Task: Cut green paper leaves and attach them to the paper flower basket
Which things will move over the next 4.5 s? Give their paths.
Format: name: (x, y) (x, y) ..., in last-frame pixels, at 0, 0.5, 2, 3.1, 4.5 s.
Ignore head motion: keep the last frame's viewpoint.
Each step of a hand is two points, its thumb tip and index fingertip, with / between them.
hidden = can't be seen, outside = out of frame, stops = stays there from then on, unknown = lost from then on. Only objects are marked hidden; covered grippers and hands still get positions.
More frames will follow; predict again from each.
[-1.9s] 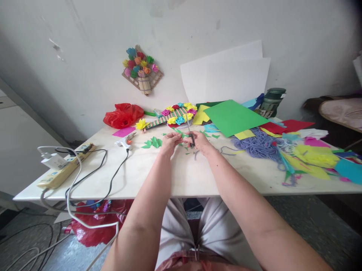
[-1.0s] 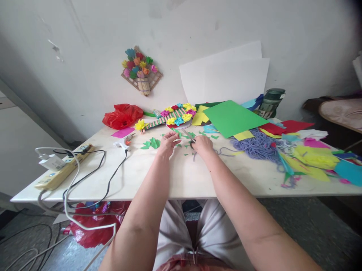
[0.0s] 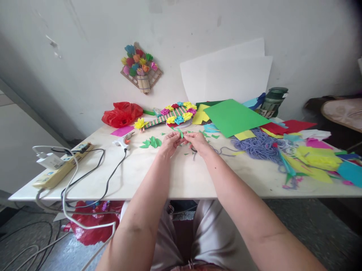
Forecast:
pile of green paper scraps: (186, 151) (186, 151) (186, 151) (186, 151) (187, 141)
left hand: (182, 134)/(180, 135) (184, 134)/(183, 136) (178, 130)/(179, 133) (154, 133)/(154, 136) (189, 147)/(187, 141)
right hand: (183, 136)/(182, 138) (183, 137)/(183, 138) (180, 137)/(183, 142) (192, 129)/(188, 134) (194, 146)/(193, 142)

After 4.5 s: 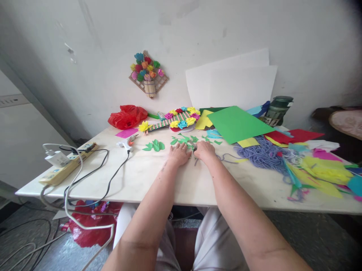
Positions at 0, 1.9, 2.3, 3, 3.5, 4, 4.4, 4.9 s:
black-handled scissors: (195, 149) (202, 138) (207, 129) (205, 133) (199, 136) (199, 138) (197, 147) (194, 145)
jagged green paper offcut: (182, 140) (182, 140) (182, 140) (182, 140) (189, 142) (182, 136) (175, 135) (183, 135)
left hand: (191, 151)/(189, 146) (164, 144)/(165, 140) (183, 146)/(185, 142) (187, 146)/(186, 146) (185, 147)/(185, 145) (182, 138)/(179, 138) (178, 136)/(175, 136) (185, 139)/(181, 139)
right hand: (196, 151)/(196, 147) (200, 137)/(198, 132) (206, 128)/(207, 128) (201, 130)/(201, 131) (193, 132)/(195, 135) (193, 138)/(196, 140) (190, 145)/(194, 149) (187, 145)/(192, 148)

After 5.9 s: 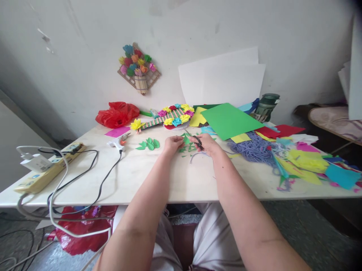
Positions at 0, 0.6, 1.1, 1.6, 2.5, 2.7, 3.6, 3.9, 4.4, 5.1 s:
black-handled scissors: (196, 141) (200, 131) (205, 129) (199, 132) (168, 134) (171, 135) (180, 139) (182, 141) (181, 138) (182, 135)
pile of green paper scraps: (187, 148) (187, 148) (187, 148) (187, 148) (187, 148) (206, 145) (229, 147) (229, 145) (226, 144) (226, 144)
loose purple yarn strand: (227, 153) (227, 153) (227, 153) (227, 153) (227, 153) (227, 153) (236, 156) stops
left hand: (187, 140)/(184, 139) (184, 139)/(175, 135) (191, 135)/(189, 129) (195, 125)/(199, 131) (165, 128)/(169, 130) (167, 129)/(170, 130) (181, 134)/(183, 136) (182, 134)/(185, 138) (179, 132)/(183, 137) (176, 128)/(180, 131)
right hand: (187, 138)/(192, 142) (194, 125)/(196, 127) (200, 123)/(200, 124) (194, 126)/(196, 126) (187, 139)/(184, 134) (175, 150)/(177, 144) (202, 142)/(207, 139) (199, 142)/(200, 137) (195, 138)/(195, 137) (185, 135)/(183, 135)

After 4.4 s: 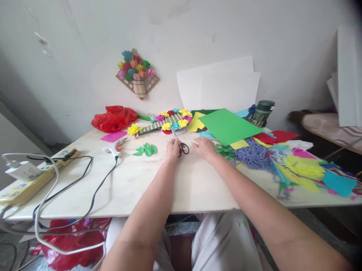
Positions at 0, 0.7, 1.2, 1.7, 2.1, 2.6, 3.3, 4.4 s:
black-handled scissors: (179, 144) (180, 140) (199, 139) hidden hidden hidden hidden (199, 146)
left hand: (178, 138)/(181, 143) (174, 134)/(179, 136) (163, 136)/(165, 135) (156, 135)/(163, 134) (156, 135)/(164, 134) (156, 136)/(165, 134) (156, 135)/(163, 134) (154, 133)/(153, 130)
right hand: (193, 144)/(193, 143) (183, 141)/(181, 141) (199, 143)/(201, 144) (187, 131)/(188, 130) (187, 125)/(186, 123) (184, 124)/(183, 123) (187, 126)/(185, 124) (189, 130)/(189, 127)

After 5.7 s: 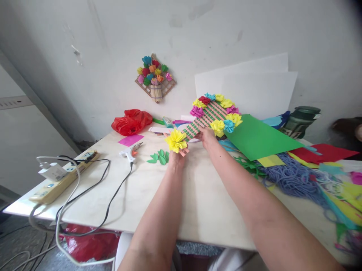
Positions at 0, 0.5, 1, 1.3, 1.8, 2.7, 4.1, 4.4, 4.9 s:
woven paper flower basket: (206, 120) (197, 127) (190, 130) (188, 127) (188, 126) (183, 126) (177, 124) (177, 124) (167, 121)
left hand: (177, 138)/(179, 137) (194, 147)/(196, 146) (196, 149)/(195, 145) (195, 148)/(193, 145) (195, 147)/(191, 144) (191, 144)/(187, 142) (189, 142)/(184, 141) (189, 142)/(185, 141) (184, 138)/(180, 137)
right hand: (196, 125)/(198, 126) (196, 136)/(198, 137) (198, 136)/(198, 134) (197, 149)/(195, 147) (199, 154)/(196, 154) (199, 152)/(195, 155) (202, 151)/(200, 152) (203, 151)/(198, 153) (201, 136)/(199, 140)

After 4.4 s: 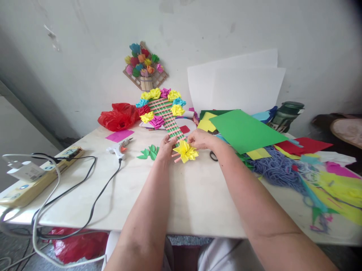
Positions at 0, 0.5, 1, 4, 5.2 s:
woven paper flower basket: (167, 118) (156, 115) (155, 100) (158, 115) (158, 119)
bunch of green paper leaves: (149, 153) (149, 153) hidden (190, 154) (190, 154)
left hand: (180, 137)/(176, 136) (175, 133)/(170, 132) (167, 120)/(165, 118) (173, 131)/(171, 129) (173, 133)/(171, 132)
right hand: (194, 146)/(190, 148) (192, 130)/(190, 135) unknown

